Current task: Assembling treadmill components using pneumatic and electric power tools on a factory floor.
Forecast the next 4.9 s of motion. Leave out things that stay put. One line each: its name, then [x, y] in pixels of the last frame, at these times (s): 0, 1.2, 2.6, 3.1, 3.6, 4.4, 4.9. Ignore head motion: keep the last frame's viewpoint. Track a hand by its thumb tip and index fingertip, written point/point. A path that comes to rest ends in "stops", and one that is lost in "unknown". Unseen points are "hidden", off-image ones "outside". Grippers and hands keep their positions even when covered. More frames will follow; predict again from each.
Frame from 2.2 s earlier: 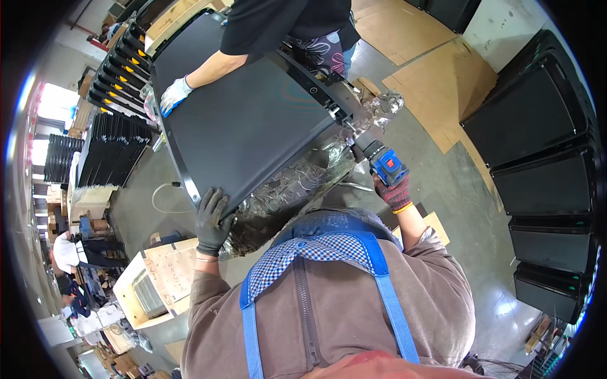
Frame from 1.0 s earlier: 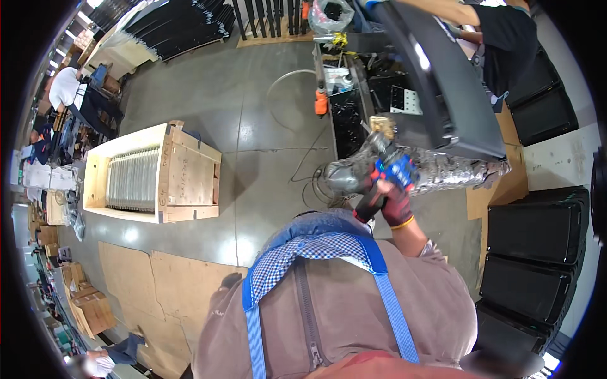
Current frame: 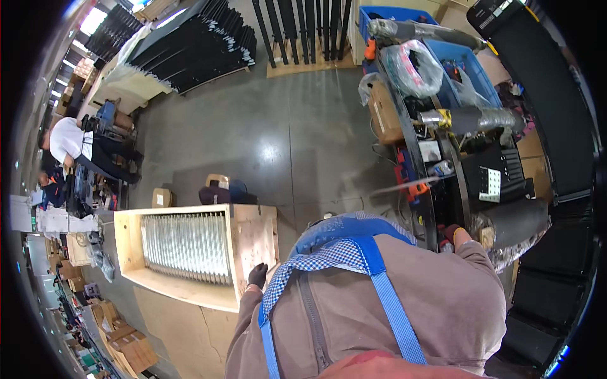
black treadmill base frame: [266, 33] [266, 33] [221, 1] [211, 42] [192, 45] [279, 27] [378, 73]
left hand: [269, 264]/[266, 259] [219, 132]/[220, 134] outside [200, 6]/[189, 2] [181, 39]/[165, 40] [161, 71]/[154, 65] [237, 4]/outside
right hand: [438, 230]/[437, 229] [275, 33]/[274, 31] [237, 13]/[241, 13] [240, 55]/[237, 64] [239, 36]/[234, 46] outside [439, 62]/[435, 60]

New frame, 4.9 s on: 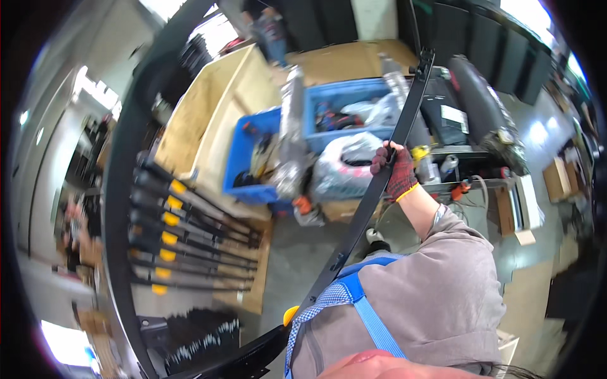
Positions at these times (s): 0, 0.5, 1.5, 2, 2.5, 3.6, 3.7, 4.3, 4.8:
black treadmill base frame: [365, 213] [358, 118] [386, 134] [389, 132] [369, 119] stops
white perforated sheet of pads: [454, 119] [454, 119] [454, 119] [454, 119] [453, 124] [369, 143] [354, 146] [319, 167] [292, 180]
left hand: [189, 339]/[173, 334] [194, 190]/[182, 184] [258, 121]/[247, 116] [261, 122]/[248, 115] [247, 204]/[231, 207] [367, 150]/[371, 146] [360, 156]/[364, 154] [335, 187]/[332, 178] [311, 192]/[304, 190]
right hand: [393, 141]/[387, 145] [463, 137]/[460, 138] [467, 133]/[466, 138] [478, 117]/[489, 107] [460, 118]/[455, 110] [363, 124]/[356, 122] [356, 124]/[350, 119] [340, 166]/[340, 159] [319, 132]/[321, 129]

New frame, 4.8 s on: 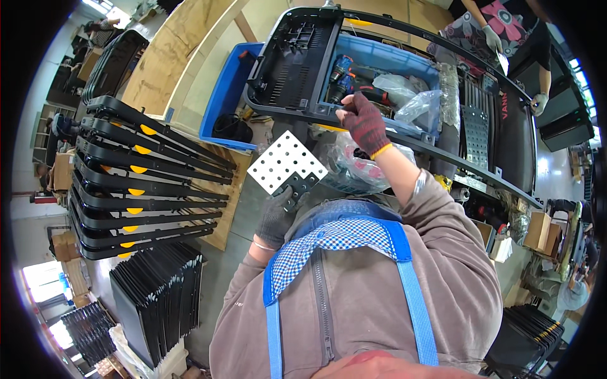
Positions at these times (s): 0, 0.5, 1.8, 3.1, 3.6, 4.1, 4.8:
white perforated sheet of pads: [287, 167] [271, 173] [336, 157] [371, 165] [408, 156] [425, 162] [426, 160]
left hand: [308, 197]/[300, 191] [292, 201]/[285, 195] [363, 196]/[355, 178] [401, 202]/[388, 185] [435, 202]/[438, 188] [445, 201]/[449, 189] [450, 202]/[453, 187]
right hand: [339, 113]/[343, 109] [326, 104]/[327, 105] [372, 178]/[378, 174] [429, 139]/[433, 136] [438, 183]/[443, 177] [490, 167]/[492, 163] [488, 164]/[488, 164]

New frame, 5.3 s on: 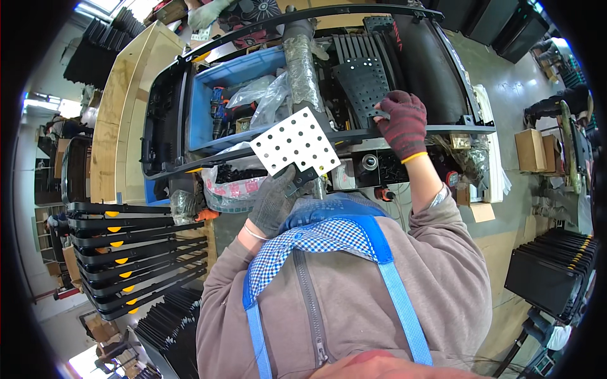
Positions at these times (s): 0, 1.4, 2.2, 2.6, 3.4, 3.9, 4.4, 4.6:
white perforated sheet of pads: [295, 147] [285, 149] [294, 145] [325, 145] [389, 104] hidden hidden hidden
left hand: [305, 178]/[303, 160] [309, 175]/[304, 165] [312, 183]/[306, 162] [317, 165]/[324, 157] [264, 220]/[277, 204] [258, 323]/[261, 314] [274, 365]/[273, 357] [267, 373]/[265, 367]
right hand: [382, 115]/[382, 107] [473, 112]/[471, 110] [475, 120]/[480, 112] [374, 148]/[366, 130] [421, 86]/[428, 67] [283, 242]/[261, 232] [261, 286]/[252, 278] [240, 296]/[232, 290]

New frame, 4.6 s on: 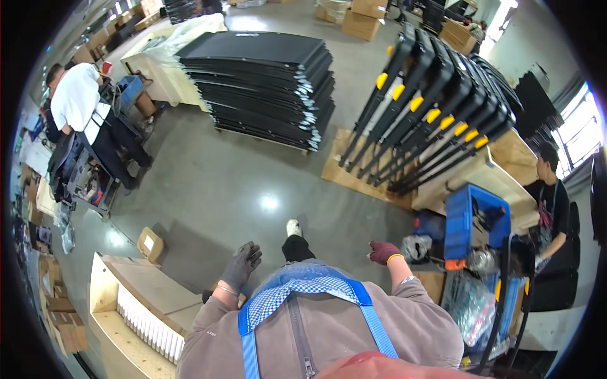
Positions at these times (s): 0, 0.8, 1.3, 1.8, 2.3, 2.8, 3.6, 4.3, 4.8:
black UREVO treadmill deck: [251, 47] [251, 47] [247, 52] [249, 73] [250, 70] [257, 71] [363, 130] [489, 286] [533, 353]
left hand: [246, 246]/[253, 242] [189, 218]/[194, 221] [188, 120]/[190, 123] [199, 79]/[203, 83] [203, 87]/[206, 91] [210, 92]/[216, 95] [315, 124]/[326, 113] [436, 251]/[454, 249] [506, 311]/[502, 318]
right hand: [369, 256]/[372, 244] [308, 84]/[315, 83] [313, 73]/[324, 71] [308, 113]/[316, 107] [299, 56]/[307, 48] [303, 54]/[318, 57] [351, 271]/[356, 307] outside unknown

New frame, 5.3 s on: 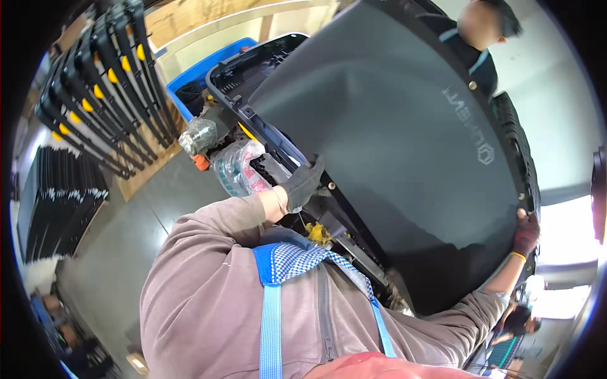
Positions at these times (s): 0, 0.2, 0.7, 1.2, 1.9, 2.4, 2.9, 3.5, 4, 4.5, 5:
black UREVO treadmill deck: [398, 152] [374, 153] [361, 154] [360, 161] stops
orange pneumatic screwdriver: hidden hidden hidden hidden hidden [327, 286] [327, 286] [328, 292] [357, 334] [395, 377] [422, 359]
handful of black screws: hidden hidden hidden hidden hidden hidden hidden [262, 184] [290, 201] [317, 265] [297, 216]
left hand: [325, 159]/[328, 165] [310, 192]/[308, 165] [315, 184]/[308, 185] [260, 193]/[256, 194] [267, 196]/[277, 193] [264, 193]/[268, 187] [271, 174]/[274, 178] [271, 173]/[275, 177] [298, 185]/[305, 194] [331, 246]/[333, 254] [297, 202]/[306, 203]
right hand: [522, 210]/[523, 219] [484, 183]/[489, 191] [462, 173]/[463, 176] [445, 153]/[448, 136] [335, 284]/[335, 269] [318, 291]/[314, 288] [323, 279]/[331, 284] [326, 285]/[333, 292] [359, 335]/[368, 329] outside [421, 368]/[442, 366]

